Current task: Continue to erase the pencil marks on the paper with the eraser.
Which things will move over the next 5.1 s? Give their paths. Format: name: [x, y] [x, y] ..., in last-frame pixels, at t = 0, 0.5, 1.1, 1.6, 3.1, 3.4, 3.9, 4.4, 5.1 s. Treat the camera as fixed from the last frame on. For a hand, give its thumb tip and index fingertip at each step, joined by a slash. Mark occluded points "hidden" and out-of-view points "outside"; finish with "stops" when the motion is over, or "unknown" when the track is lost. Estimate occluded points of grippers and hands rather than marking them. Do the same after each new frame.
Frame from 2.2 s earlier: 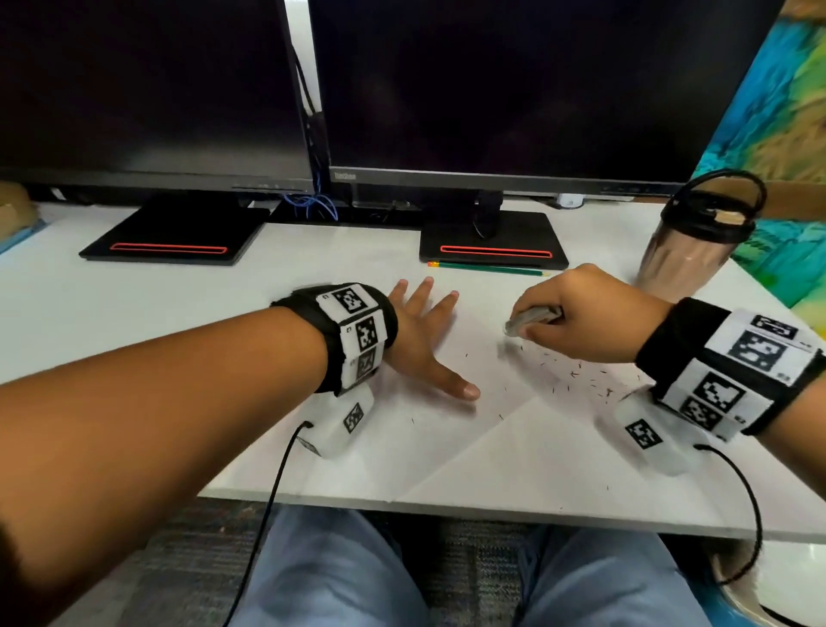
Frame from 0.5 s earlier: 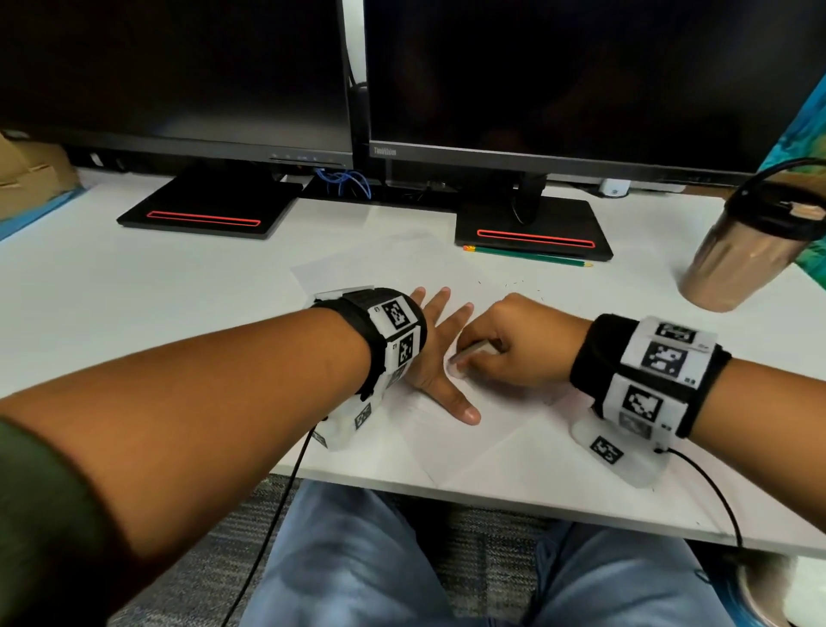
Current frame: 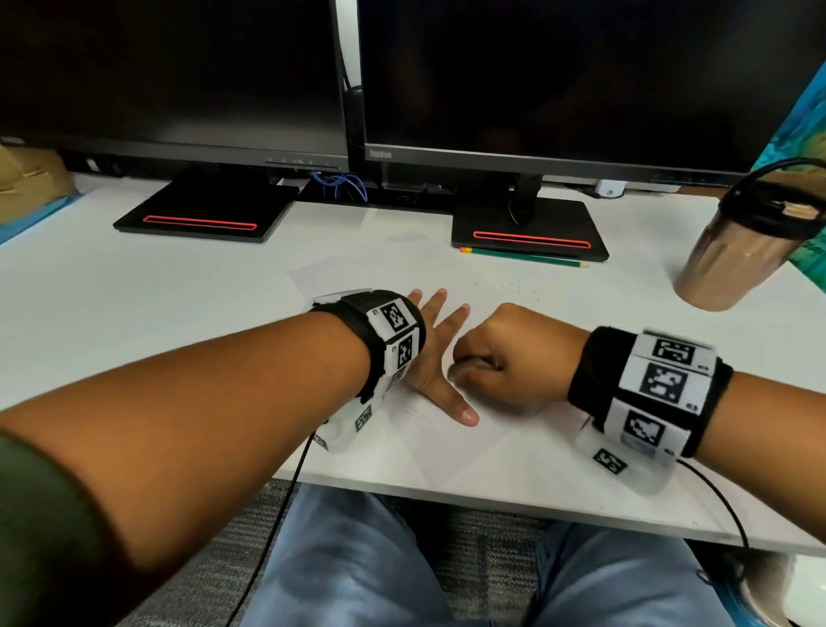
white eraser in a grey sleeve: [470, 367] [477, 354] [475, 373] [482, 376] [516, 353] [504, 355] [508, 370] [508, 382] [458, 359]
left hand: [467, 419]/[463, 303] [466, 423]/[465, 303] [466, 422]/[464, 302] [467, 423]/[464, 302] [484, 446]/[496, 335] [483, 443]/[496, 332] [484, 444]/[497, 332] [484, 445]/[497, 333] [450, 448]/[460, 329]
right hand: [455, 366]/[469, 375] [459, 354]/[474, 363] [458, 371]/[478, 382] [465, 377]/[487, 385] [502, 351]/[515, 363] [489, 354]/[487, 361] [493, 372]/[503, 383] [491, 385]/[516, 396] [442, 364]/[445, 369]

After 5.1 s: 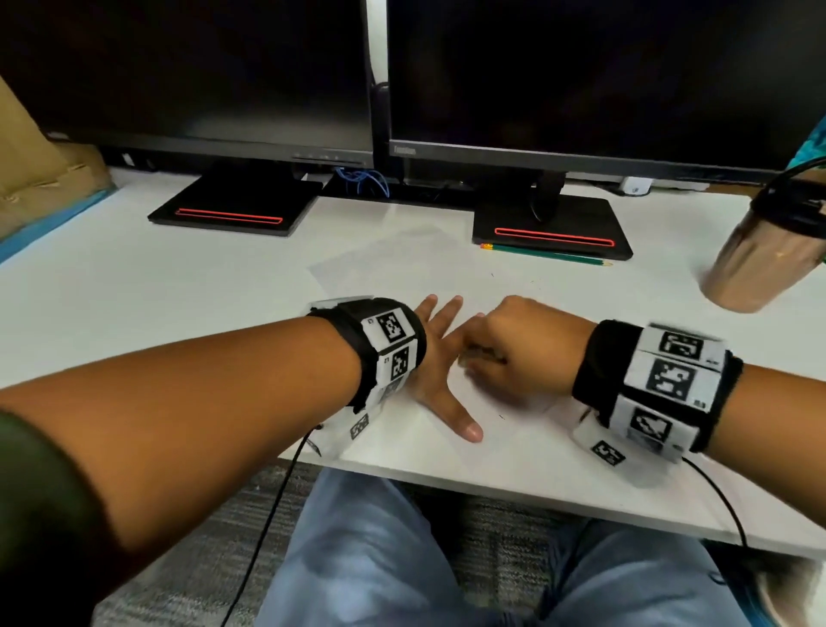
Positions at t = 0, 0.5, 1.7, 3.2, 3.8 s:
white eraser in a grey sleeve: [479, 353] [478, 336] [458, 360] [492, 352] [499, 337]
left hand: [469, 440]/[480, 324] [470, 434]/[467, 312] [462, 422]/[458, 305] [463, 421]/[467, 304] [467, 428]/[466, 306]
right hand: [463, 357]/[465, 362] [468, 337]/[478, 348] [447, 357]/[457, 368] [477, 353]/[503, 368] [494, 339]/[488, 349]

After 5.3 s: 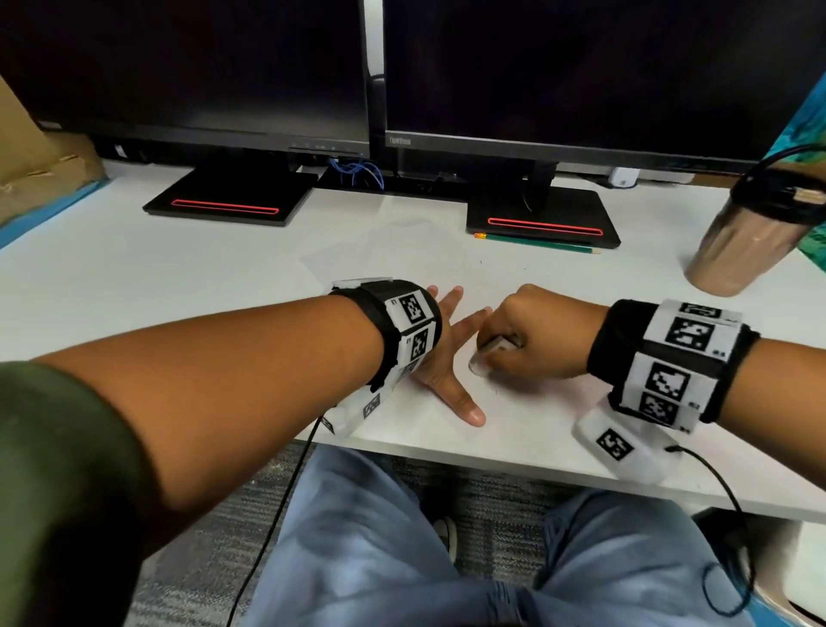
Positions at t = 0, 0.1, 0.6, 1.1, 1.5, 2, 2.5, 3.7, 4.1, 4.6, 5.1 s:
white eraser in a grey sleeve: [492, 349] [494, 342] [503, 341] [506, 354] [515, 362] [488, 325] [450, 329] [451, 363] [455, 339] [483, 387] [431, 330]
left hand: [475, 418]/[484, 307] [477, 417]/[485, 306] [479, 417]/[487, 303] [480, 419]/[487, 304] [477, 418]/[487, 304] [443, 410]/[435, 294] [448, 412]/[434, 300] [445, 415]/[438, 299] [448, 412]/[441, 296] [447, 416]/[442, 296] [442, 418]/[416, 303]
right hand: [474, 353]/[481, 363] [480, 346]/[492, 362] [484, 348]/[492, 358] [484, 362]/[509, 369] [500, 363]/[534, 372] [474, 329]/[469, 334] [437, 332]/[443, 346] [438, 364]/[438, 377] [436, 347]/[432, 354] [460, 395]/[460, 399] [419, 331]/[439, 343]

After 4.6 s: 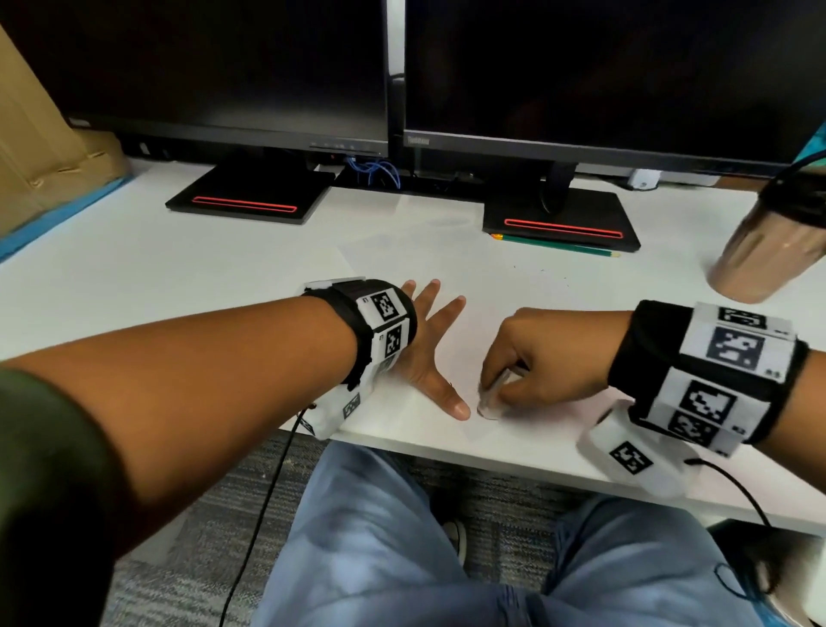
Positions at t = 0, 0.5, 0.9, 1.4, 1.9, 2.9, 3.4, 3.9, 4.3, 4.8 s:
white eraser in a grey sleeve: [498, 389] [446, 330] [441, 362] [459, 364] [472, 375] [484, 364] [462, 374] [460, 371] [492, 375] [527, 317]
left hand: [461, 417]/[458, 296] [455, 419]/[431, 303] [454, 417]/[432, 305] [452, 417]/[432, 301] [452, 421]/[433, 300] [462, 439]/[468, 314] [461, 435]/[462, 336] [460, 435]/[463, 328] [463, 440]/[471, 315] [497, 412]/[498, 297]
right hand: [475, 397]/[474, 400] [434, 331]/[455, 344] [432, 358]/[441, 371] [444, 366]/[459, 376] [452, 380]/[465, 388] [466, 367]/[472, 377] [448, 381]/[445, 394] [446, 379]/[434, 388] [469, 386]/[470, 388] [508, 322]/[522, 331]

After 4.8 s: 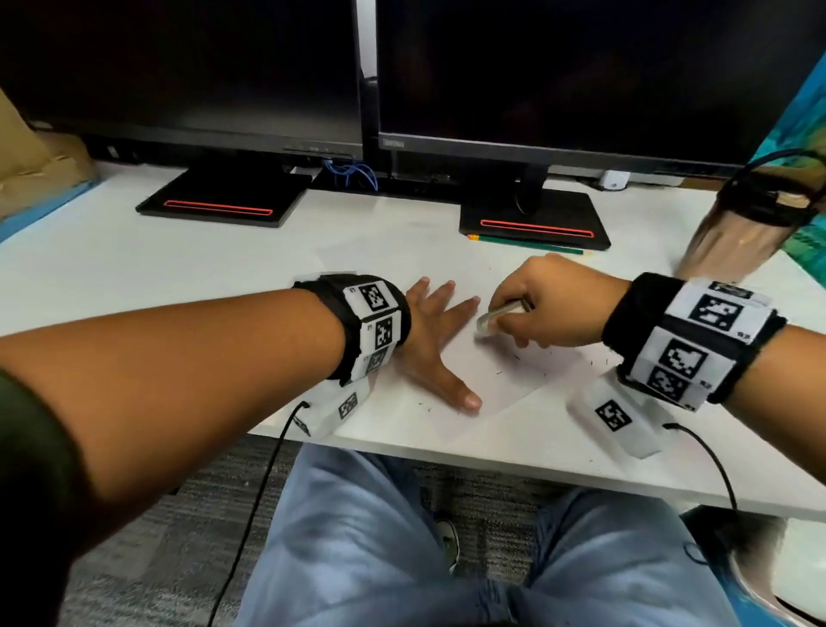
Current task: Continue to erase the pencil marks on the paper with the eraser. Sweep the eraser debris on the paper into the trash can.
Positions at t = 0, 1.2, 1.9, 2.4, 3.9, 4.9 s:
white eraser in a grey sleeve: [501, 315] [501, 348] [564, 322] [665, 287] [665, 309] [665, 309]
white sheet of paper: [441, 327] [441, 327] [441, 327] [441, 324] [406, 335] [415, 335]
left hand: [474, 409]/[474, 297] [470, 425]/[485, 309] [468, 427]/[486, 312] [417, 338]/[396, 282] [412, 496]/[411, 366] [422, 407]/[393, 364]
right hand: [483, 321]/[497, 330] [480, 352]/[498, 360] [552, 322]/[570, 336] [672, 286]/[666, 293] [480, 397]/[499, 338] [392, 297]/[411, 256]

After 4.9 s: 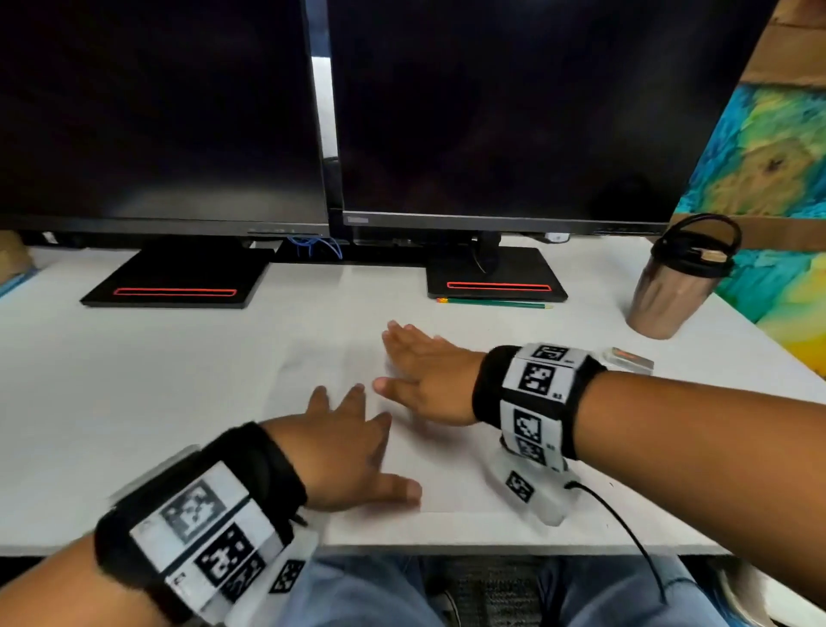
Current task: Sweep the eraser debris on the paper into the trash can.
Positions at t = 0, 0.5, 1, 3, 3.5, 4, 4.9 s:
white eraser in a grey sleeve: [629, 361] [629, 361] [629, 361] [596, 324] stops
white sheet of paper: [407, 420] [401, 416] [406, 415] [296, 414] [296, 389] stops
left hand: [424, 500]/[383, 448] [397, 492]/[378, 439] [395, 487]/[380, 439] [246, 495]/[215, 466] [534, 389]/[486, 335] [532, 355]/[452, 315] [689, 447]/[637, 370]
right hand: [377, 380]/[389, 332] [450, 378]/[493, 332] [481, 393]/[522, 349] [602, 319]/[628, 325] unknown

